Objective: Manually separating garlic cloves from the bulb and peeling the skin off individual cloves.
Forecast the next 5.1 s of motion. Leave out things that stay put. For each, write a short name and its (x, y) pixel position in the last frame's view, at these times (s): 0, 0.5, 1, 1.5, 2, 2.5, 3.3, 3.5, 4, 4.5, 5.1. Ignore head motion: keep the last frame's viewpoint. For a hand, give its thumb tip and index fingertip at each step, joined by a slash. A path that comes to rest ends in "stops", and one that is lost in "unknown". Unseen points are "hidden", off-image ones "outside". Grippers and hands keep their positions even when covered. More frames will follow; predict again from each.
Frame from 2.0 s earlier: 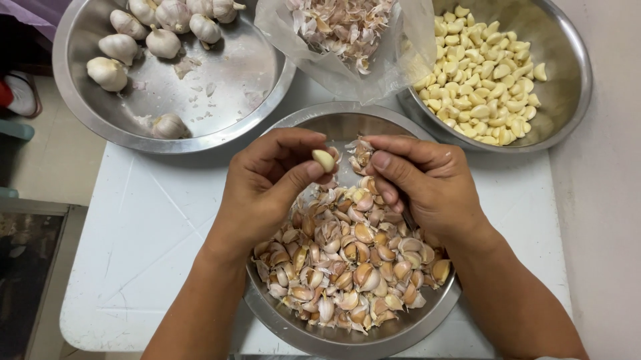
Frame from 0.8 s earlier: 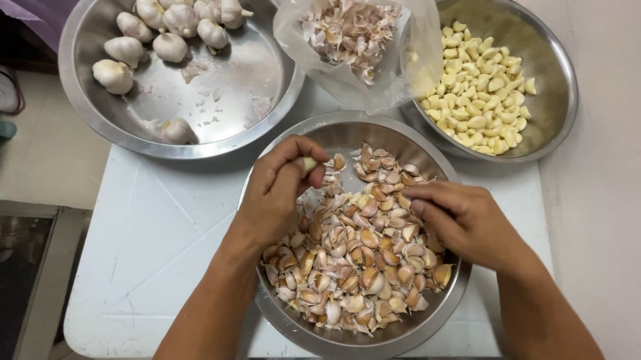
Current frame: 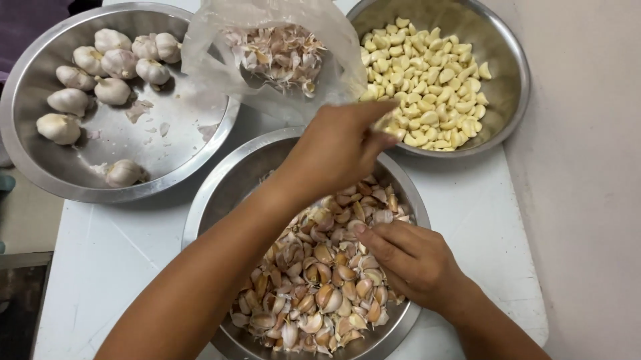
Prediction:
pale garlic clove: hidden hidden hidden hidden hidden hidden hidden hidden (283, 183) (276, 199) (282, 207)
left hand: (399, 141)/(400, 100) (249, 182)/(263, 191) (276, 182)/(281, 176) (280, 191)/(292, 189) (284, 199)/(295, 188) (262, 197)/(285, 190) (309, 207)/(309, 213) (302, 213)/(309, 211) (276, 188)/(292, 175) (274, 210)/(274, 189) (279, 217)/(276, 206)
right hand: (371, 244)/(360, 228) (376, 235)/(357, 219) (371, 236)/(353, 227) (372, 234)/(356, 225) (372, 235)/(357, 226) (317, 215)/(296, 197) (336, 190)/(326, 169) (339, 191)/(327, 171) (322, 199)/(306, 174) (302, 218)/(285, 192) (311, 219)/(291, 193)

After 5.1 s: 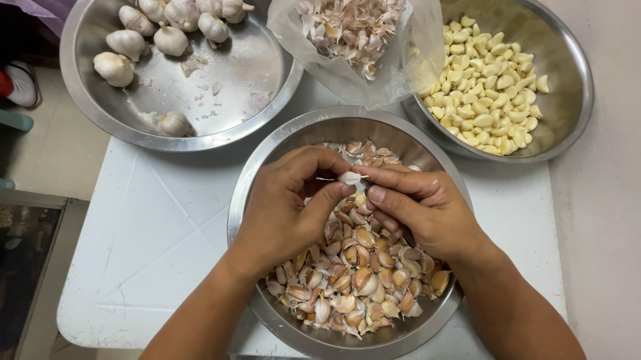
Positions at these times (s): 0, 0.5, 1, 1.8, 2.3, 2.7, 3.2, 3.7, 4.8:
pale garlic clove: (350, 178) (349, 181) (362, 184) (343, 175) (349, 174) (351, 177) (351, 177) (354, 187) (351, 178)
left hand: (351, 186)/(349, 174) (359, 187)/(350, 180) (356, 187)/(358, 180) (336, 180)/(350, 169) (351, 188)/(348, 162) (354, 186)/(354, 169) (354, 188)/(351, 168) (353, 196)/(351, 177) (355, 185)/(348, 170)
right hand: (372, 196)/(355, 167) (371, 199)/(355, 172) (382, 193)/(365, 166) (372, 181)/(370, 160) (367, 196)/(354, 166) (369, 198)/(357, 167) (369, 202)/(356, 168) (375, 200)/(357, 173) (369, 199)/(357, 168)

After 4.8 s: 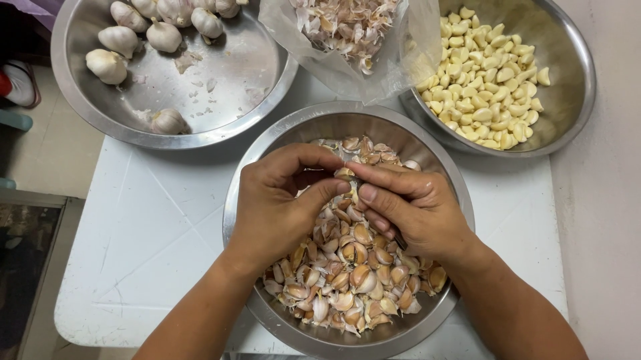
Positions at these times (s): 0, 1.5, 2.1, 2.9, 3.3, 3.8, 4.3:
left hand: (348, 182)/(341, 166) (337, 175)/(339, 158) (342, 186)/(350, 169) (344, 178)/(348, 158) (349, 182)/(344, 150) (346, 180)/(345, 156) (354, 191)/(348, 158)
right hand: (364, 195)/(351, 163) (362, 190)/(348, 157) (373, 186)/(358, 161) (365, 185)/(353, 162) (367, 182)/(353, 161) (361, 193)/(351, 158) (364, 187)/(352, 163)

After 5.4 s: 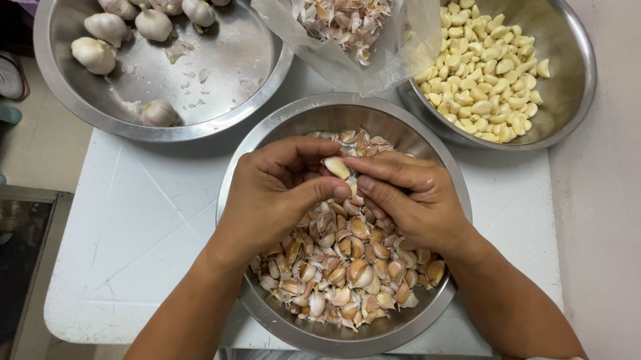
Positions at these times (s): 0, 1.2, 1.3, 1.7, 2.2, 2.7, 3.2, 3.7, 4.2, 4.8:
pale garlic clove: (337, 167) (331, 162) (335, 163) (337, 169) (336, 173) (336, 161) (349, 168) (345, 190) (335, 167) (339, 170)
left hand: (347, 189)/(342, 148) (336, 173)/(345, 150) (338, 173)/(344, 147) (343, 182)/(347, 160) (339, 174)/(347, 161) (330, 166)/(326, 157) (334, 174)/(340, 167) (343, 195)/(347, 181) (331, 173)/(332, 157) (340, 179)/(337, 159)
right hand: (362, 186)/(349, 160) (365, 176)/(354, 136) (361, 180)/(346, 149) (371, 174)/(355, 146) (359, 188)/(347, 163) (356, 191)/(347, 150) (373, 179)/(361, 152) (369, 183)/(356, 156) (361, 186)/(343, 155) (360, 190)/(345, 161)

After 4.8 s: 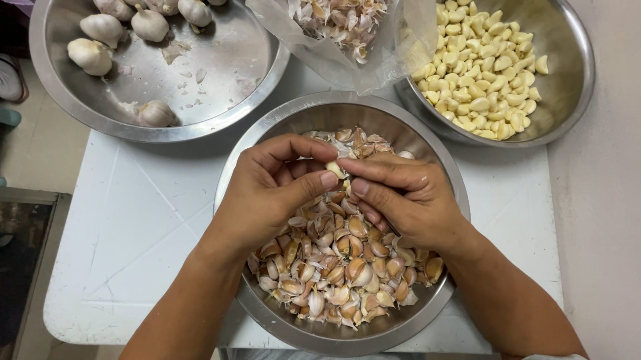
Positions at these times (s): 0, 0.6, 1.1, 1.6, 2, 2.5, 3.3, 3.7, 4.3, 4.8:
pale garlic clove: (335, 169) (336, 168) (331, 172) (324, 160) (329, 160) (303, 154) (288, 142) (304, 157) (323, 171) (325, 172)
left hand: (336, 178)/(333, 158) (332, 178)/(332, 158) (328, 184)/(337, 158) (324, 169)/(330, 146) (327, 165)/(332, 150) (309, 160)/(311, 139) (287, 146)/(298, 129) (304, 157)/(310, 157) (322, 175)/(333, 163) (330, 183)/(325, 171)
right hand: (356, 189)/(341, 160) (356, 192)/(340, 161) (382, 158)/(371, 131) (371, 165)/(360, 139) (360, 176)/(346, 154) (388, 173)/(375, 143) (336, 147)/(325, 132) (348, 176)/(335, 139) (361, 165)/(347, 142) (349, 183)/(331, 160)

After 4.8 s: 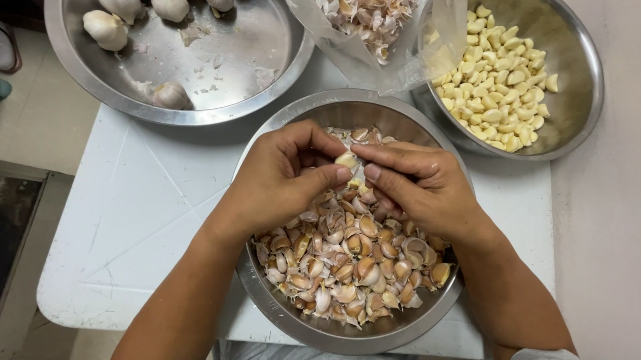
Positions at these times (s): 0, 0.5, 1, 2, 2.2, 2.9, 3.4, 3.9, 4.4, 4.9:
left hand: (351, 172)/(347, 159) (353, 178)/(348, 161) (348, 166)/(347, 149) (347, 179)/(344, 153) (343, 174)/(339, 150) (344, 170)/(348, 148) (343, 166)/(345, 150) (345, 163)/(347, 151) (348, 172)/(354, 151) (342, 164)/(348, 145)
right hand: (368, 174)/(352, 149) (369, 175)/(355, 149) (367, 178)/(352, 146) (369, 180)/(352, 154) (370, 183)/(354, 149) (373, 176)/(359, 141) (371, 184)/(355, 151) (363, 186)/(350, 155) (369, 179)/(355, 156) (364, 188)/(349, 153)

